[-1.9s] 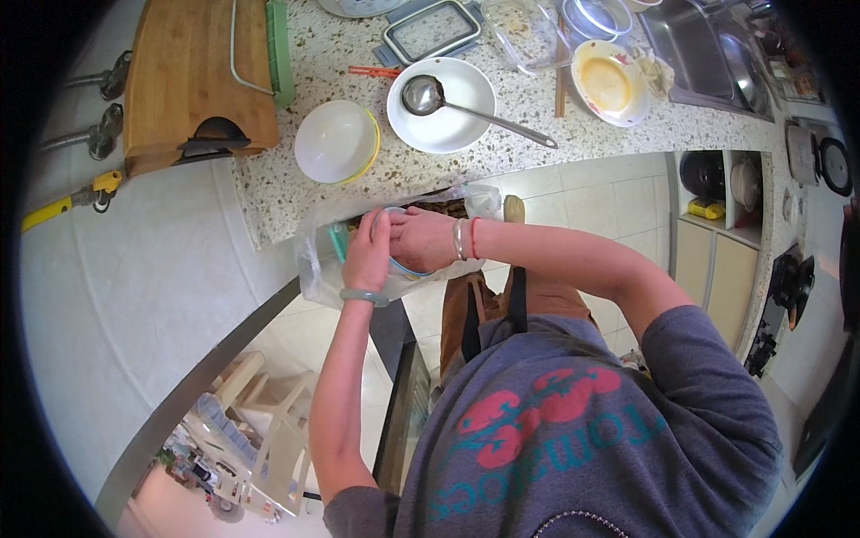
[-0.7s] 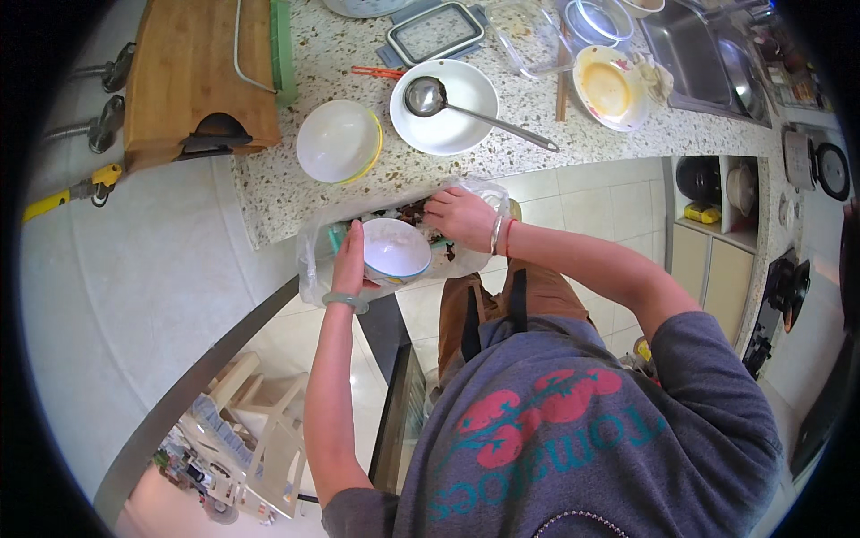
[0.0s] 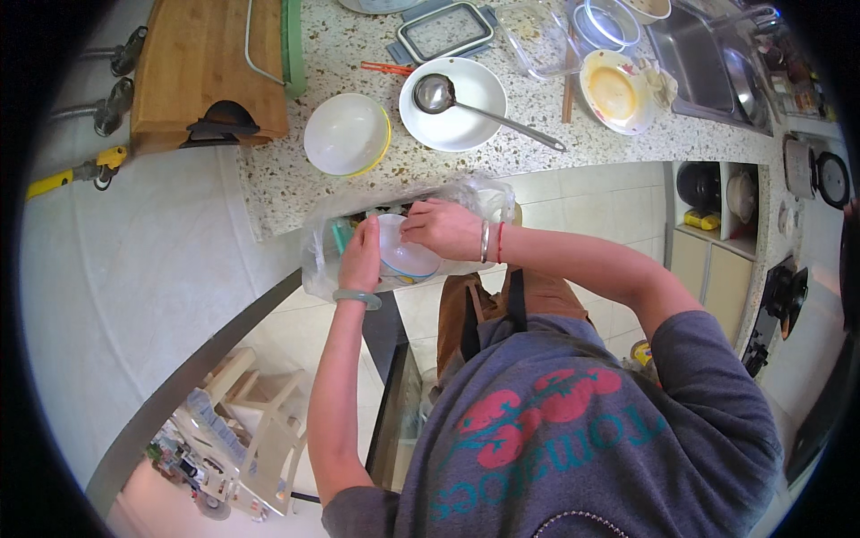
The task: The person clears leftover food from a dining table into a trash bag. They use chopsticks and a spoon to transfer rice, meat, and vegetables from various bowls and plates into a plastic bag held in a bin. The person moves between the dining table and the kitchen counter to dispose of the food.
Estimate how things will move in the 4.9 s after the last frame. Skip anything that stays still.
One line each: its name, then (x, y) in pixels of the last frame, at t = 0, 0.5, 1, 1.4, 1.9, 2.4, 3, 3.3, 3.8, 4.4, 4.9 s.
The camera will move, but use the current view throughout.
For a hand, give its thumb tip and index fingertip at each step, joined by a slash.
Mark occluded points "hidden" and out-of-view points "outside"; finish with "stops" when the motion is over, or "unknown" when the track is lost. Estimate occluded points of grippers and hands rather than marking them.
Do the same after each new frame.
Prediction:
white bowl with blue rim: (404, 247) (409, 243) (399, 245) (408, 234) (617, 89) (627, 86) (634, 102) (634, 102) hidden hidden hidden
left hand: (371, 216)/(378, 222) (377, 215)/(376, 210) (371, 228)/(366, 212) (371, 241)/(362, 214) (627, 113)/(590, 86) (631, 108)/(608, 87) (471, 251)/(460, 238) (390, 350)/(386, 325) (325, 447)/(320, 433) (264, 467)/(260, 457) (237, 468)/(234, 460)
right hand: (424, 246)/(412, 239) (433, 243)/(430, 237) (428, 220)/(424, 217) (454, 208)/(452, 199) (652, 105)/(647, 112) (649, 99)/(646, 108) (499, 233)/(505, 227) (430, 303)/(421, 290) (313, 438)/(319, 437) (245, 456)/(246, 457) (220, 459)/(224, 461)

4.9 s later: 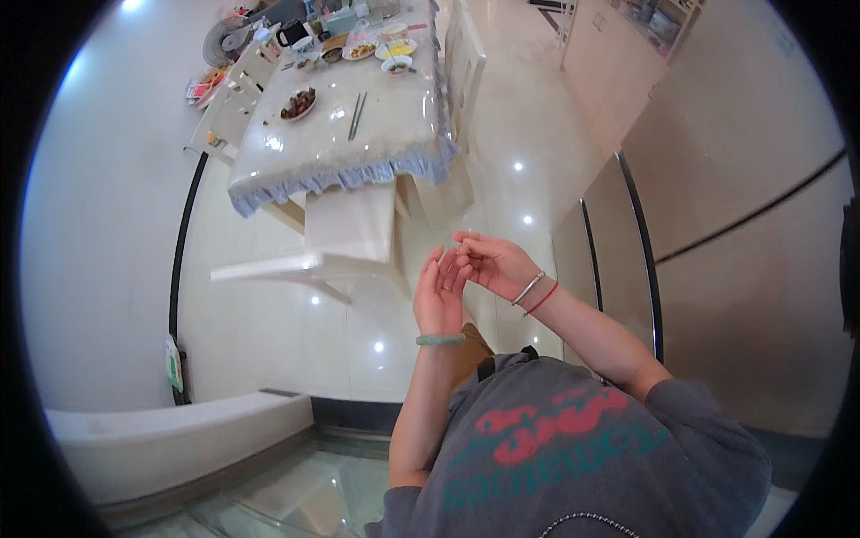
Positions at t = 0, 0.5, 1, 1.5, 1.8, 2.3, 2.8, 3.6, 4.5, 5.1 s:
white plate of chopped vegetables: (359, 51) (359, 51) (359, 51) (359, 51) (359, 51) (365, 57) (358, 71) stops
white bowl with small dark mark: (305, 63) (305, 63) (305, 63) (305, 63) (305, 63) (305, 63) (305, 63) (305, 63) (323, 60) (341, 69)
clump of meat scraps: hidden (308, 65) (308, 65) (308, 65) (308, 65) (308, 65) (308, 65) (308, 65) (322, 65) (345, 83)
left hand: (430, 263)/(438, 249) (378, 141)/(385, 137) (355, 77)/(358, 78) (362, 58)/(364, 61) (360, 64)/(359, 70) (359, 68)/(355, 73) (352, 87)/(348, 93) (322, 73)/(318, 81) (323, 73)/(318, 77) (341, 88)/(337, 95)
right hand: (473, 239)/(457, 238) (412, 122)/(407, 129) (369, 61)/(365, 65) (372, 38)/(370, 42) (379, 42)/(381, 42) (380, 48)/(377, 47) (367, 58)/(368, 64) (346, 56)/(348, 63) (361, 44)/(365, 52) (359, 56)/(358, 58)

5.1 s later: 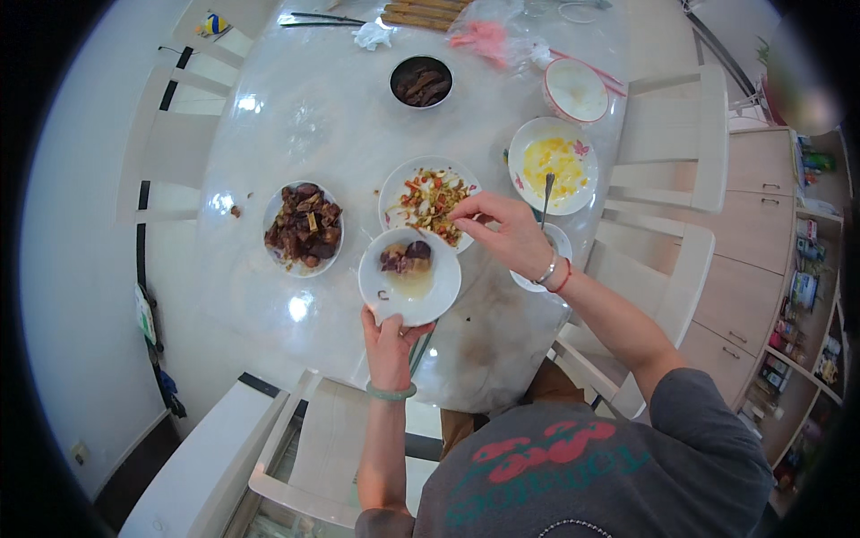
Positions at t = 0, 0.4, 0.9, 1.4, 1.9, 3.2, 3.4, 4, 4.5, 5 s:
white bowl with small dark mark: (408, 276) (408, 252) (393, 229) (376, 295) (381, 302) stops
clump of meat scraps: (406, 257) (402, 245) (431, 209) (421, 219) stops
small white sauce bowl: (543, 257) (543, 257) (543, 257) (543, 257) (543, 257) (423, 237) (418, 231) (449, 230) (487, 272) (486, 276)
long metal spoon: (546, 208) (546, 208) (546, 208) (546, 208) (542, 219) (478, 246) (473, 245) (480, 252) (493, 299) (489, 300)
left hand: (399, 318)/(383, 291) (388, 268)/(365, 261) (399, 250)/(350, 229) (368, 328)/(354, 302) (429, 314)/(419, 292) (400, 244)/(378, 231) (403, 239)/(373, 215) (426, 255)/(404, 227) (464, 286)/(459, 265) (461, 288)/(450, 269)
right hand: (462, 224)/(458, 215) (410, 262)/(391, 241) (439, 217)/(430, 197) (553, 208)/(553, 209) (540, 210)/(549, 213) (493, 256)/(478, 248) (485, 255)/(472, 245) (497, 283)/(488, 270) (516, 322)/(506, 313) (588, 114)/(575, 123)

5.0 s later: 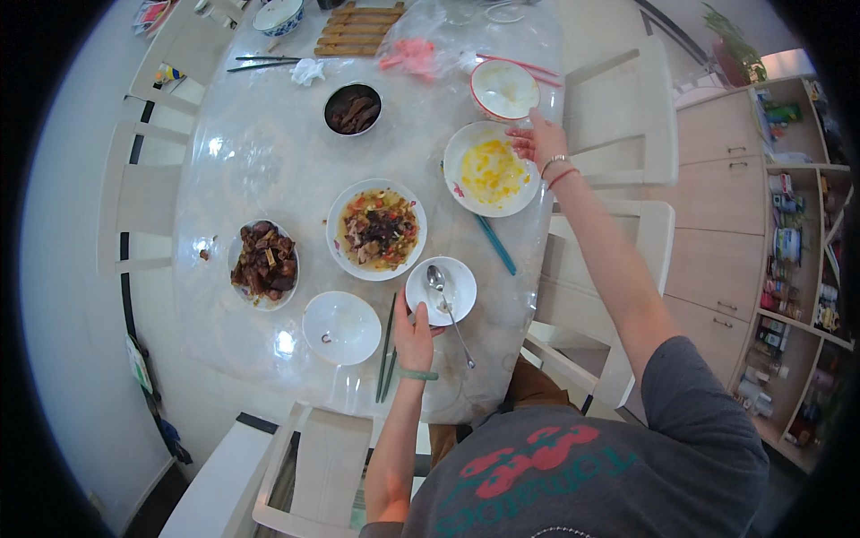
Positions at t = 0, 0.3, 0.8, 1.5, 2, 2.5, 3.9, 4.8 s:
white bowl with small dark mark: (341, 328) (341, 328) (341, 328) (341, 328) (341, 328) (349, 331) (450, 302) (450, 302)
small white sauce bowl: (441, 291) (442, 290) (437, 328) (438, 302) (448, 301) (448, 301) hidden hidden
long metal spoon: (450, 313) (451, 312) (445, 355) (444, 329) (464, 329) (468, 303) (468, 321) (468, 321)
red-rimmed bowl: (504, 90) (512, 90) (484, 246) (446, 296) stops
dark green chopsticks: (387, 350) (387, 350) (387, 350) (387, 350) (387, 350) (387, 350) (387, 350) (371, 366)
teal chopsticks: (493, 243) (493, 243) (493, 243) (493, 243) (493, 243) (493, 243) (493, 243) (480, 226)
left hand: (419, 305)/(408, 288) (424, 308)/(421, 295) (414, 344)/(417, 327) (419, 324)/(403, 299) (406, 327)/(409, 317) (360, 353)/(356, 342) (404, 359)/(381, 348) (379, 376)/(369, 370)
right hand: (527, 113)/(516, 124) (526, 112)/(514, 115) (522, 247)/(510, 240) (483, 308)/(479, 312) (467, 343)/(460, 353) (487, 319)/(479, 326) (500, 306)/(499, 312) (509, 256)/(516, 251)

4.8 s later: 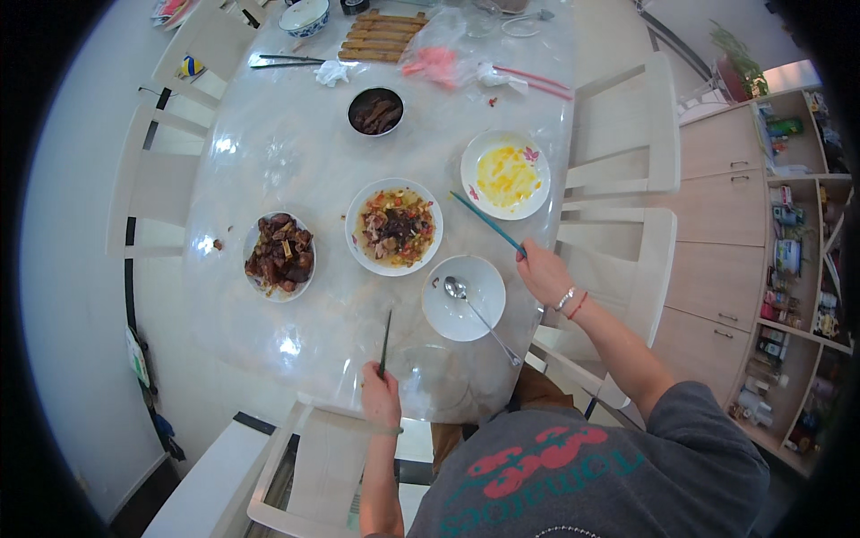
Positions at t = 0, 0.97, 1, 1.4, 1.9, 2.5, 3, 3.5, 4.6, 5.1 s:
dark green chopsticks: (384, 356) (343, 151) (339, 148) (294, 134) (252, 147) (316, 129) (417, 106) (443, 116) (331, 182) (326, 254)
teal chopsticks: (493, 227) (361, 192) (359, 189) (314, 169) (282, 183) (325, 173) (401, 151) (427, 159) (345, 221) (338, 281)
dark blue-gray chopsticks: (289, 61) (289, 61) (289, 61) (289, 61) (270, 86) (324, 134) (409, 132) (432, 138) (341, 208) (330, 258)
pink chopsticks: (532, 81) (532, 81) (532, 81) (532, 81) (532, 81) (532, 81) (525, 77) (547, 86) (356, 212) (341, 269)
clear and pink plastic bag: (437, 61) (437, 61) (437, 61) (437, 61) (437, 61) (437, 61) (437, 61) (437, 61) (439, 71) (463, 110)
left hand: (387, 373)/(377, 366) (354, 179)/(375, 195) (351, 175)/(372, 190) (320, 150)/(334, 155) (290, 170)/(303, 170) (316, 161)/(340, 150) (405, 142)/(420, 144) (445, 148)/(454, 167) (369, 212)/(380, 213) (366, 261)/(369, 263)
right hand: (520, 258)/(526, 254) (417, 69)/(410, 48) (405, 68)/(398, 49) (309, 77)/(312, 67) (290, 79)/(289, 77) (340, 149)/(329, 144) (535, 83)/(532, 68) (540, 91)/(540, 97) (457, 92)/(456, 60) (482, 86)/(484, 77)

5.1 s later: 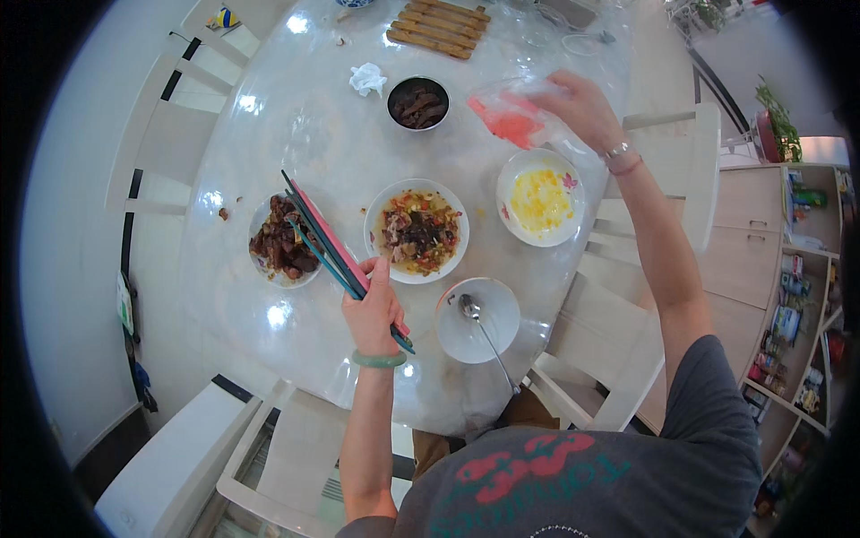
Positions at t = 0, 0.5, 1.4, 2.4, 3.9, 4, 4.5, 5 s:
white plate of chopped vegetables: (417, 231) (417, 231) (416, 238) (385, 521) outside outside outside outside
dark green chopsticks: (348, 264) (375, 313) (367, 272) (378, 537) outside outside outside outside
teal chopsticks: (348, 280) (369, 318) (363, 278) outside outside outside outside outside
dark blue-gray chopsticks: (343, 253) (372, 304) (365, 265) outside outside outside outside outside
pink chopsticks: (352, 265) (375, 312) (364, 269) outside outside outside outside outside
clear and pink plastic bag: (511, 117) (545, 240) (500, 249) (434, 501) outside outside outside outside
left hand: (381, 261)/(383, 262) (399, 307)/(395, 297) (388, 275)/(391, 282) (394, 532)/(384, 523) outside outside outside outside
right hand: (538, 97)/(540, 88) (549, 226)/(553, 210) (468, 223)/(473, 227) (407, 506)/(411, 492) outside outside outside outside

